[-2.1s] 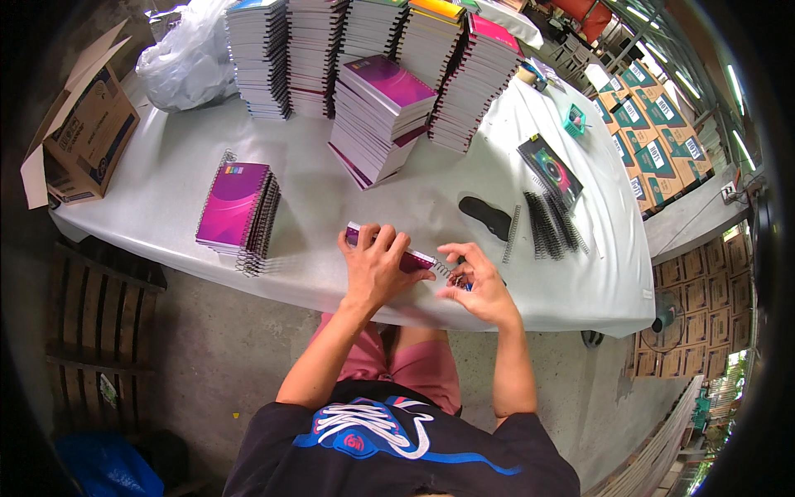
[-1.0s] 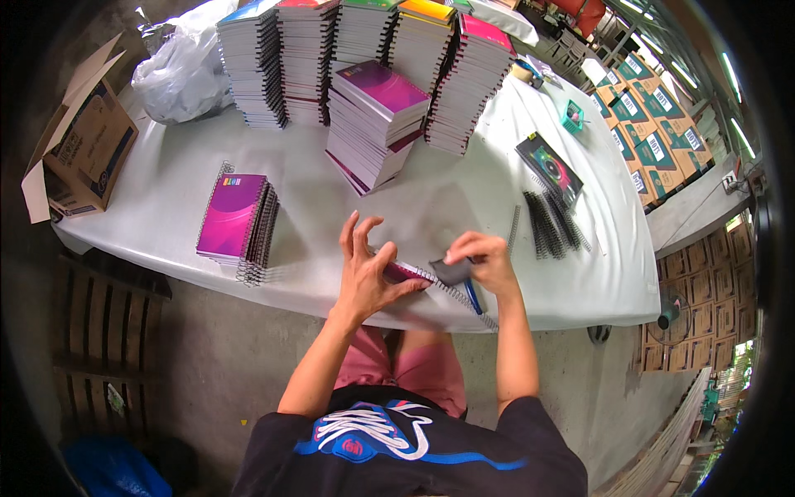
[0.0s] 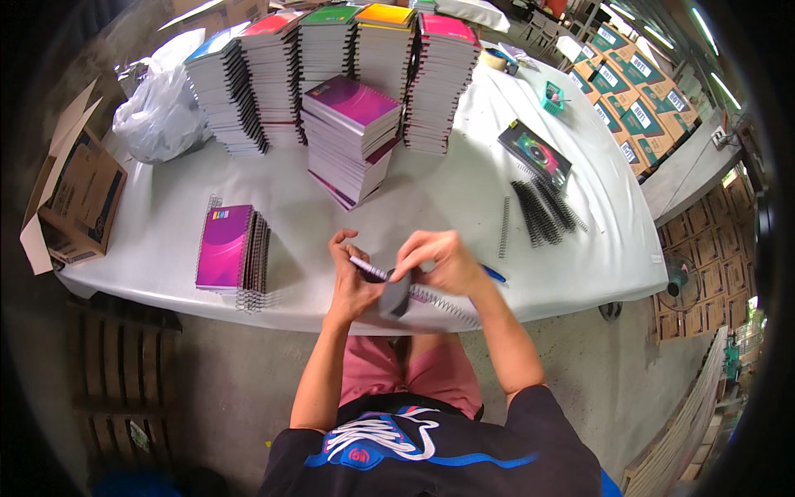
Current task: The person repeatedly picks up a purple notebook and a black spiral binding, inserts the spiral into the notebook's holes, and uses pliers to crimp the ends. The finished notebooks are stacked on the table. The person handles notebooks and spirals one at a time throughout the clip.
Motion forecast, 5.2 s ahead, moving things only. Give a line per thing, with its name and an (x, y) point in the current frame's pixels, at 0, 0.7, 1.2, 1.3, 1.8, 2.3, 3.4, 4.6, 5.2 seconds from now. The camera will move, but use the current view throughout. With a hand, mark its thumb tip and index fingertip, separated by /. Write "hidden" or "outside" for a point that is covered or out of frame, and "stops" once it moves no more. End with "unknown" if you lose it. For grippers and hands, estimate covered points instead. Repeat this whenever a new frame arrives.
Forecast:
purple notebook: (379, 277) (396, 282) (377, 250) (375, 248) (358, 243) (353, 252) (230, 241) (220, 243) (220, 243)
purple notebook: (352, 102) (352, 102) (352, 102) (352, 102) (352, 102) (352, 102) (352, 102) (349, 96) (355, 53)
black spiral binding: (430, 298) (409, 281) (385, 245) (387, 240) (373, 236) (363, 228) (212, 231) (202, 232) (202, 232)
black spiral binding: (504, 227) (504, 227) (504, 227) (504, 227) (504, 227) (504, 227) (504, 227) hidden (514, 180)
black rubber pad: (396, 293) (405, 237) (433, 231) stops
blue-handled pliers: (492, 273) (492, 273) (473, 260) (459, 257) (393, 299) (444, 283) (478, 275) stops
left hand: (406, 289)/(357, 240) (400, 279)/(360, 245) (375, 255)/(312, 223) (372, 254)/(312, 224) (348, 260)/(316, 239) (329, 246)/(283, 224) (211, 263)/(204, 253) (382, 125)/(369, 108) (337, 69)/(350, 31)
right hand: (411, 272)/(395, 271) (428, 231)/(420, 223) (470, 278)/(479, 254) (460, 275)/(470, 243) (384, 313)/(386, 273) (429, 290)/(439, 259) (259, 214)/(258, 191) (449, 138)/(460, 125) (502, 196)/(513, 175)

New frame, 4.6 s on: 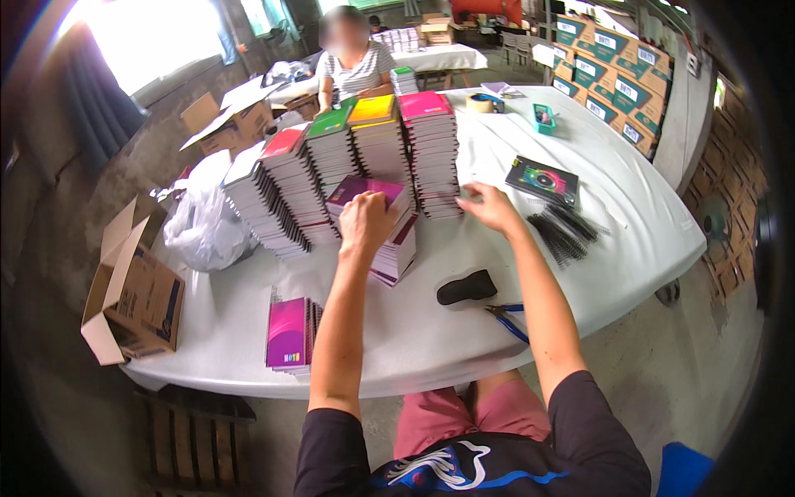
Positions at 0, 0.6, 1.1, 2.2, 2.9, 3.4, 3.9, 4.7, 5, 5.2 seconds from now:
purple notebook: (364, 194) (355, 161) (442, 289) (437, 333) (437, 330) (432, 339) stops
black spiral binding: hidden (523, 219) hidden (500, 313) (494, 328) (496, 340) (515, 337) (510, 344) (496, 339) (495, 338)
left hand: (397, 210)/(384, 198) (346, 178)/(345, 145) (466, 344)/(460, 316) (479, 331)/(449, 325) (481, 328)/(452, 322) (473, 343)/(444, 335) (469, 337)/(442, 335) (461, 339)/(441, 334) (466, 348)/(439, 334) (472, 344)/(443, 334)
right hand: (457, 202)/(464, 187) (518, 237)/(522, 214) (465, 304)/(453, 272) (487, 319)/(483, 305) (490, 329)/(479, 321) (490, 341)/(479, 328) (471, 337)/(479, 330) (468, 336)/(475, 334) (478, 298)/(464, 288) (484, 284)/(469, 278)

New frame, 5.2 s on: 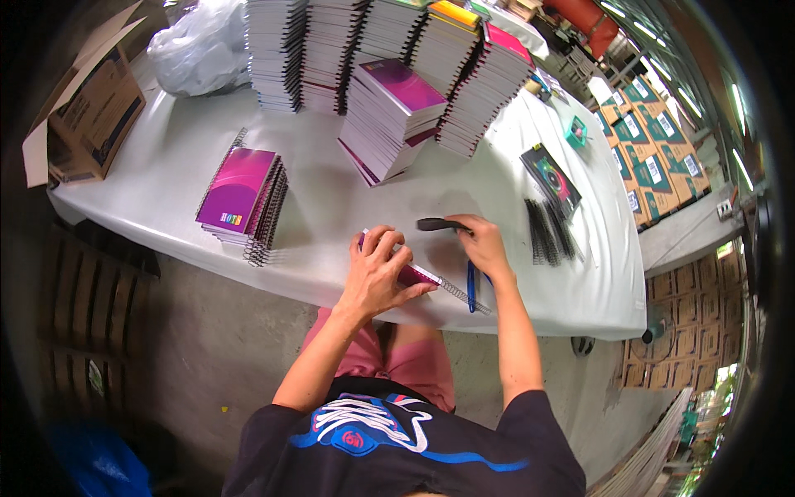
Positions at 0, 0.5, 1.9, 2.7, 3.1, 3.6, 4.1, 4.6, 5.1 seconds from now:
purple notebook: (400, 265) (396, 274) (400, 270) (406, 256) (410, 237) (404, 220) (385, 242) (353, 251) (347, 284)
black spiral binding: (456, 292) (441, 295) (419, 278) (413, 242) (419, 232) (420, 220) (391, 216) (361, 224) (308, 202)
black rubber pad: (443, 225) (440, 266) (419, 245) (462, 217) stops
blue-handled pliers: (475, 281) (475, 281) (475, 281) (471, 270) (466, 284) (438, 293) (477, 265) (503, 274) (503, 274)
left hand: (429, 287)/(405, 262) (423, 296)/(398, 272) (418, 287)/(378, 229) (393, 246)/(370, 221) (405, 244)/(356, 198) (395, 246)/(374, 225) (332, 218)/(332, 210) (300, 235)/(244, 199) (348, 297)/(338, 257)
right hand: (461, 233)/(449, 220) (450, 266)/(435, 258) (420, 250)/(409, 238) (451, 281)/(478, 260) (449, 294)/(456, 261) (426, 300)/(421, 270) (472, 271)/(484, 258) outside (322, 311)/(301, 242)

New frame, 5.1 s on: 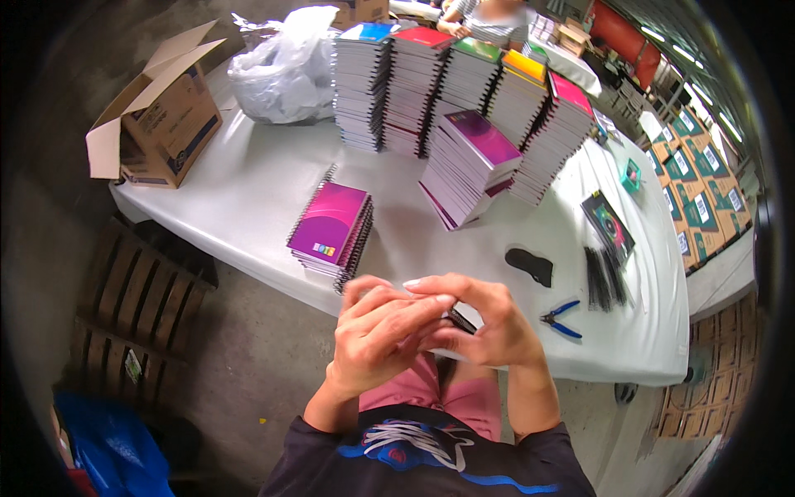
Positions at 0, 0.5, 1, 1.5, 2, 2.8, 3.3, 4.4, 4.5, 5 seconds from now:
purple notebook: (447, 316) (338, 205) (338, 218) stops
purple notebook: (482, 138) (482, 138) (482, 138) (483, 141) (489, 146) (465, 294) (476, 295) (452, 300) stops
black spiral binding: (403, 240) (365, 221) (362, 238) (363, 232) stops
loose notebook cover sheet: hidden hidden hidden hidden hidden (469, 137) (495, 282) hidden hidden hidden
left hand: (439, 328)/(445, 293) (280, 230)/(280, 216) (295, 233)/(307, 223) (220, 284)/(215, 271) (419, 290)/(405, 275) (482, 301)/(484, 291) (489, 307)/(492, 297) (485, 323)/(464, 297) (488, 323)/(466, 296) (485, 318)/(468, 302)
right hand: (421, 337)/(416, 278) (361, 171)/(364, 163) (362, 190)/(363, 189) (502, 151)/(513, 155) (515, 162)/(530, 154) (485, 149)/(504, 146) (520, 292)/(518, 278) (592, 256)/(593, 242) (591, 258)/(592, 244) (561, 292)/(558, 274)

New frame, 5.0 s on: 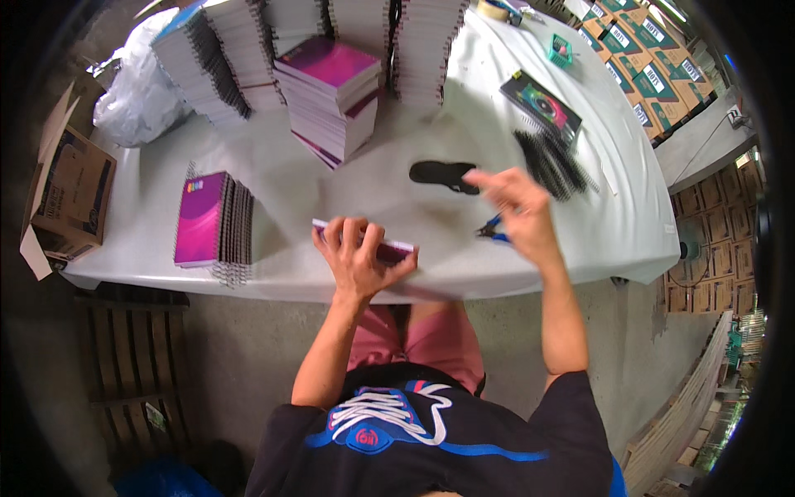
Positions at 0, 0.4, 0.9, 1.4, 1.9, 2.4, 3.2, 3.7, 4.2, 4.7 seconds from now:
purple notebook: (365, 242) (365, 245) (371, 241) (383, 239) (390, 234) (389, 245) (390, 241) (402, 250) stops
black spiral binding: hidden (440, 245) (442, 243) (442, 241) (455, 244) (480, 252) (423, 255) (420, 258) (413, 255) (412, 256)
black rubber pad: (445, 175) (445, 175) (445, 175) (445, 175) (441, 162) (458, 247) (419, 226) (414, 232) (392, 229) (389, 234)
left hand: (407, 249)/(378, 239) (408, 251)/(383, 236) (413, 243)/(383, 220) (422, 248)/(382, 211) (427, 251)/(392, 226) (420, 255)/(382, 241) (419, 257)/(376, 228) (419, 263)/(371, 226) (418, 264)/(357, 217) (419, 265)/(359, 226)
right hand: (486, 194)/(473, 174) (426, 252)/(418, 236) (426, 249)/(417, 235) (438, 242)/(429, 213) (460, 173)/(448, 153) (448, 237)/(431, 235) (440, 234)/(417, 227) (430, 230)/(408, 222) (401, 232)/(384, 220) (393, 237)/(379, 224)

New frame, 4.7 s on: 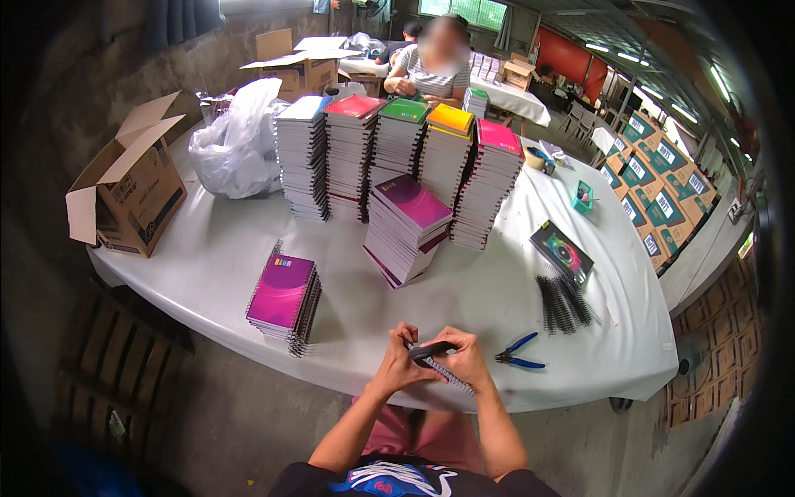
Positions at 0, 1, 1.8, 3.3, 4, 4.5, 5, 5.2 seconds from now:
purple notebook: (431, 365) (433, 364) (433, 345) (407, 342) (408, 351) (349, 334) (297, 289) (282, 295)
black spiral binding: (443, 372) (439, 364) (440, 340) (417, 329) (416, 330) (343, 309) (274, 280) (264, 284)
black rubber pad: (431, 350) (439, 337) (490, 315) stops
blue-handled pliers: (517, 354) (517, 354) (527, 359) (426, 380) (476, 366) (487, 367) stops
left hand: (447, 380)/(408, 340) (439, 364)/(406, 336) (415, 346)/(405, 331) (403, 350)/(398, 340) (372, 338)/(371, 322) (297, 344)/(291, 328) (261, 313)/(257, 298) (251, 313)/(258, 297)
right hand: (432, 354)/(425, 342) (458, 334)/(449, 323) (522, 370)/(528, 346) (420, 390)/(421, 360) (469, 373)/(476, 351) (393, 324)/(397, 292) (318, 265)/(315, 256) (305, 263)/(304, 259)

